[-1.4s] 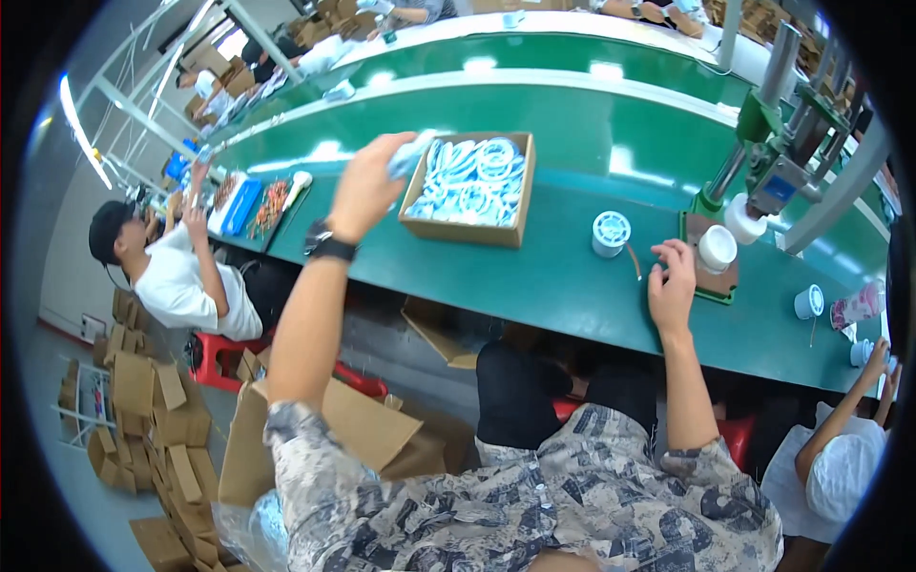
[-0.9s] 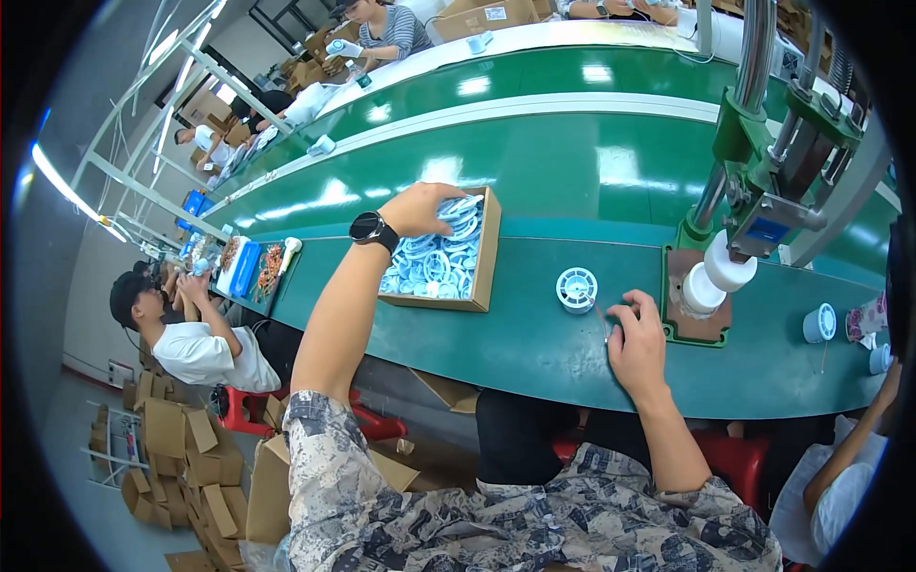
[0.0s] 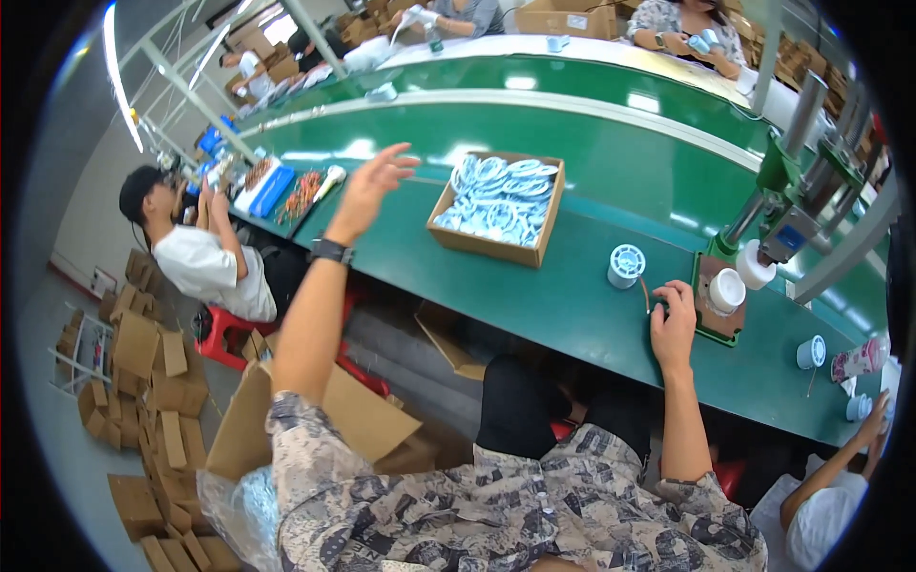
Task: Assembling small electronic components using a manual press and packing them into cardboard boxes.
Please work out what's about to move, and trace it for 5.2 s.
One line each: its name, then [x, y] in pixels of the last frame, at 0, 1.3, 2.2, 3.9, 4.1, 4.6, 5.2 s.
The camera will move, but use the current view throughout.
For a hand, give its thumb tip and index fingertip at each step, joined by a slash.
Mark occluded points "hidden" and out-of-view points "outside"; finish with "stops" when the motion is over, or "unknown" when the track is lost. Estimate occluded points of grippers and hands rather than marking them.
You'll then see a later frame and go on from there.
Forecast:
handful of light blue plastic rings: hidden [413, 433] [342, 437] [506, 162] hidden hidden hidden
light blue plastic ring: hidden hidden hidden [602, 177] [602, 177] [596, 160] [539, 164]
left hand: [393, 164]/[407, 147] [421, 444]/[413, 433] [348, 438]/[346, 429] [514, 174]/[506, 142] [485, 144]/[477, 127] [456, 143]/[451, 140] [231, 417]/[240, 419]
right hand: [663, 308]/[660, 295] [693, 285]/[688, 265] [684, 292]/[679, 275] [655, 300]/[659, 277] [649, 228]/[652, 201] [591, 170]/[591, 150] [573, 179]/[563, 155]

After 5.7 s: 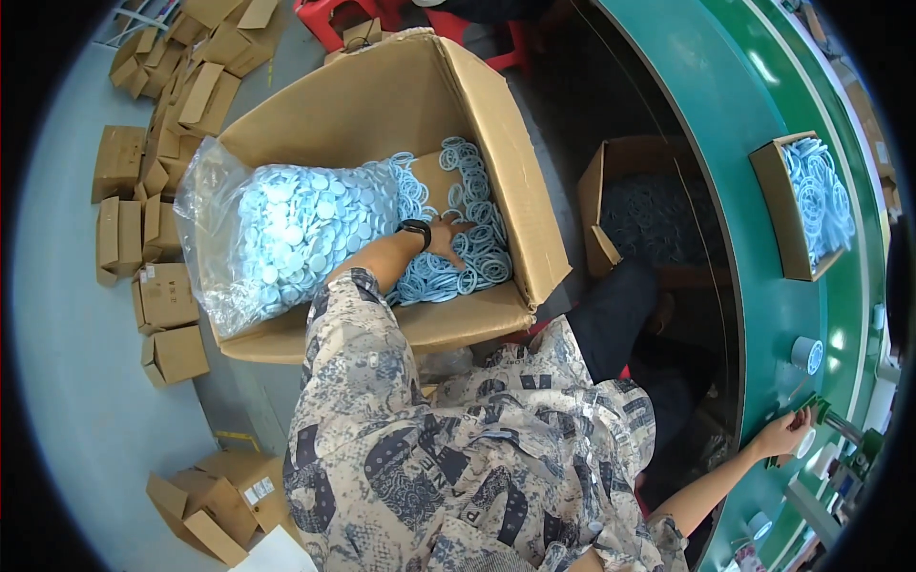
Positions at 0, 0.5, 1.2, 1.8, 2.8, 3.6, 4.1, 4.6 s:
handful of light blue plastic rings: hidden hidden [492, 255] [490, 259] [422, 213] [814, 109] [842, 185] [837, 176]
left hand: [454, 267]/[464, 220] [494, 286]/[494, 235] [486, 277]/[499, 241] [478, 278]/[496, 245] [415, 222]/[424, 191] [815, 117]/[830, 83] [826, 187]/[858, 191] [816, 178]/[853, 162]
right hand: [796, 417]/[807, 407] [794, 412]/[803, 402] [794, 409]/[800, 401] [792, 410]/[797, 400] [790, 408]/[796, 398] [780, 405]/[787, 400] [836, 352]/[860, 344] [824, 194]/[852, 180]

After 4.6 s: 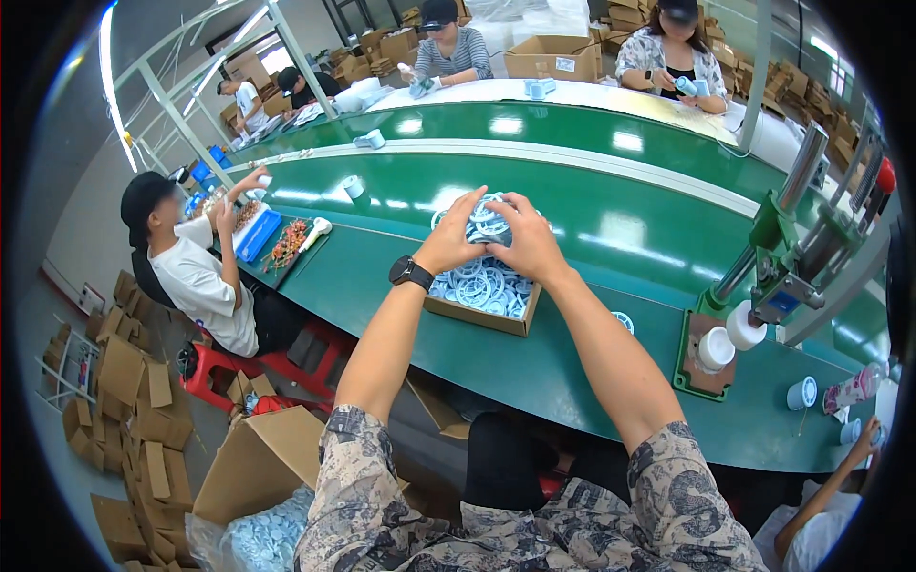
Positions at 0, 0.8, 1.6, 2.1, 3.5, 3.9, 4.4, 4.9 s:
handful of light blue plastic rings: [487, 220] [499, 238] [495, 234] hidden hidden hidden hidden hidden
left hand: [483, 245]/[486, 187] [487, 243]/[489, 203] [479, 239]/[486, 207] [467, 253]/[470, 209] [464, 227]/[451, 217] [450, 225]/[443, 218] [489, 278]/[469, 229] [474, 254]/[453, 222]
right hand: [493, 248]/[493, 203] [521, 263]/[532, 220] [524, 272]/[514, 217] [542, 266]/[536, 218] [485, 215]/[492, 207] [498, 204]/[498, 201] [536, 200]/[537, 190] [556, 310]/[563, 256]

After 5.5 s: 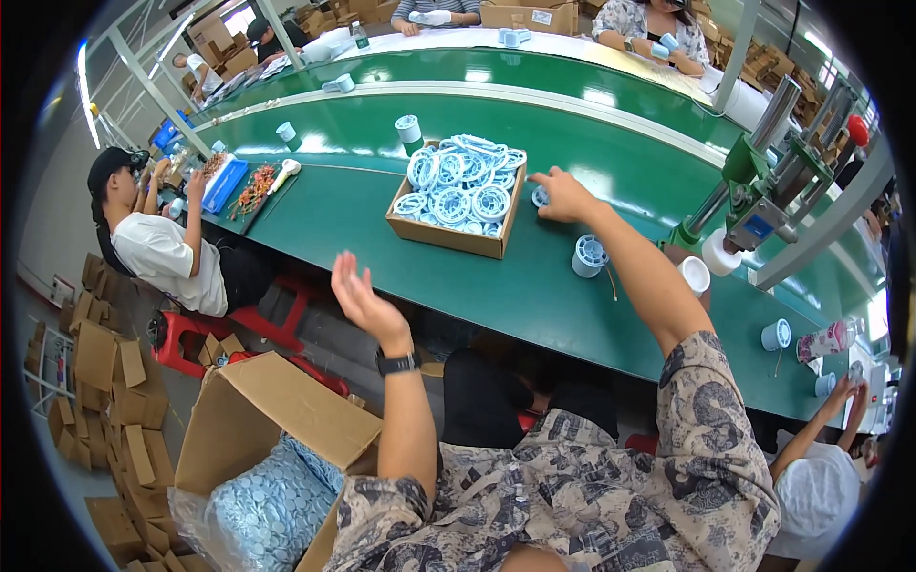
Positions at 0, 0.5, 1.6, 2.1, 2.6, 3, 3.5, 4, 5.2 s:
small bunch of light blue plastic rings: [541, 197] [561, 189] hidden hidden hidden hidden hidden hidden hidden
light blue cylindrical housing with wire: [590, 255] [590, 255] [590, 255] [590, 255] [590, 255] [590, 255] [589, 254] [620, 283] [620, 283]
light blue cylindrical housing with wire: [408, 129] [408, 129] [408, 129] [408, 129] [463, 135] [488, 123] [555, 295] [576, 296] [583, 275]
left hand: [350, 277]/[343, 256] [437, 429]/[434, 414] [439, 445]/[436, 457] [458, 208]/[451, 208] [472, 118]/[454, 116] [504, 127]/[503, 111] [545, 311]/[568, 269] [571, 316]/[587, 273] [450, 215]/[435, 195]
right hand: [543, 206]/[535, 179] [566, 185]/[568, 166] [591, 344]/[584, 333] [620, 336]/[618, 329] [605, 350]/[604, 338] [616, 338]/[614, 326] [593, 272]/[595, 242] [577, 331]/[584, 317] [495, 204]/[495, 185]

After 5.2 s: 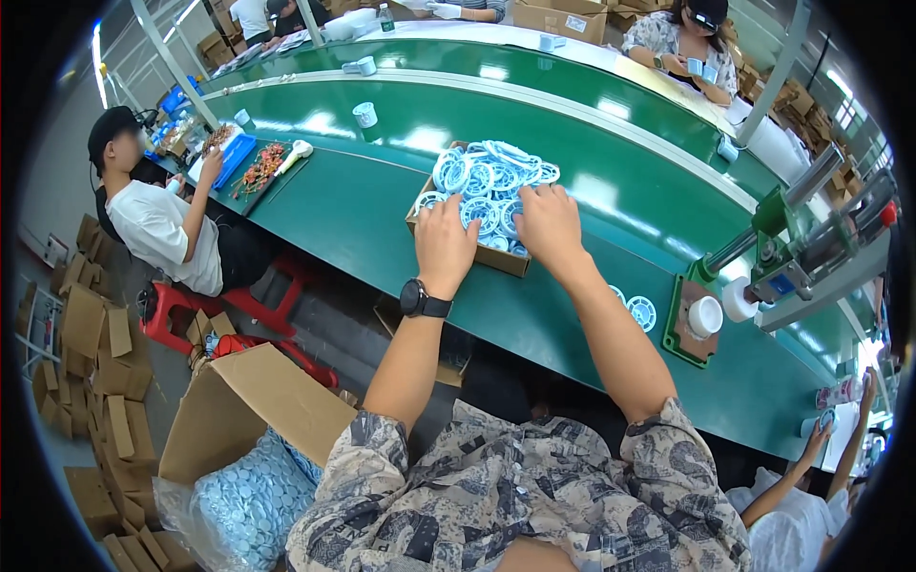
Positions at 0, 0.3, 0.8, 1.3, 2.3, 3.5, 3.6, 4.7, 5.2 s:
light blue plastic ring: hidden hidden [537, 190] [560, 194] [588, 386] [441, 553] [447, 553] hidden hidden
left hand: [475, 223]/[461, 199] [478, 219]/[467, 197] [492, 197]/[479, 177] [493, 207]/[486, 184] [570, 371]/[570, 371] [539, 230]/[534, 218] [538, 231]/[533, 218] [554, 297]/[547, 295] [474, 124]/[469, 119]
right hand: [523, 217]/[525, 197] [529, 214]/[533, 202] [542, 186]/[549, 179] [567, 192]/[574, 189] [593, 385]/[605, 371] [439, 560]/[438, 564] [443, 559]/[441, 563] [638, 492]/[639, 487] [556, 223]/[557, 193]

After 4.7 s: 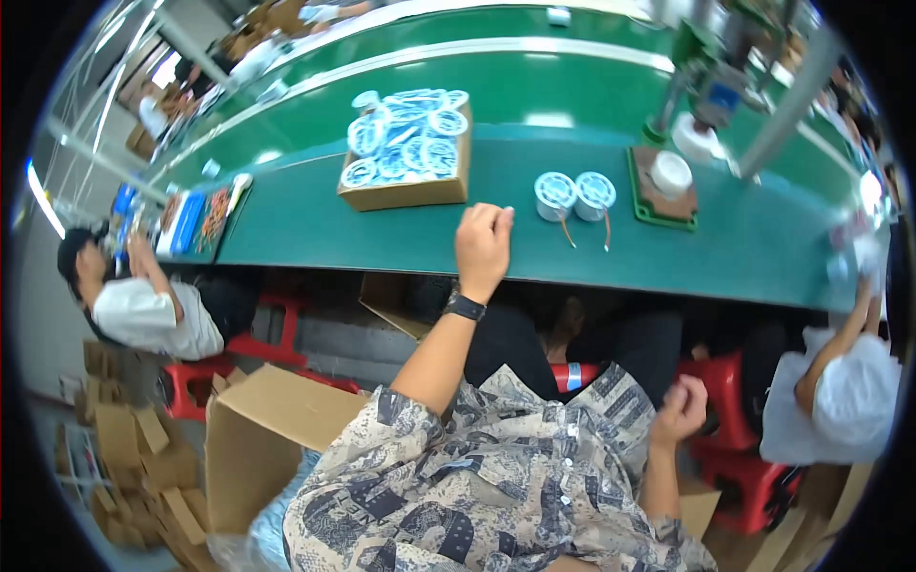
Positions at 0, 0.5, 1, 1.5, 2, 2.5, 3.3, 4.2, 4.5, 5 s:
light blue cylindrical housing with wire: [366, 102] [366, 102] [390, 83] [476, 219] [506, 221] [506, 221] [506, 221] [450, 164] [470, 180] [509, 213]
light blue plastic ring: hidden [453, 123] [453, 123] [468, 109] [601, 263] [638, 263] [704, 325] hidden hidden hidden
left hand: [503, 212]/[497, 213] [371, 92]/[367, 90] [388, 86]/[381, 75] [483, 237]/[467, 194] [570, 283]/[561, 263] [636, 276]/[628, 276] [499, 230]/[489, 209] [448, 152]/[454, 138] [481, 178]/[484, 156] [528, 233]/[509, 178]
right hand: [679, 387]/[678, 381] [474, 140]/[463, 113] [461, 156]/[461, 126] [463, 132]/[470, 95] [589, 307]/[608, 228] [630, 298]/[642, 224] [687, 343]/[718, 311] [537, 517]/[537, 529] [524, 540]/[525, 551] [680, 425]/[683, 422]

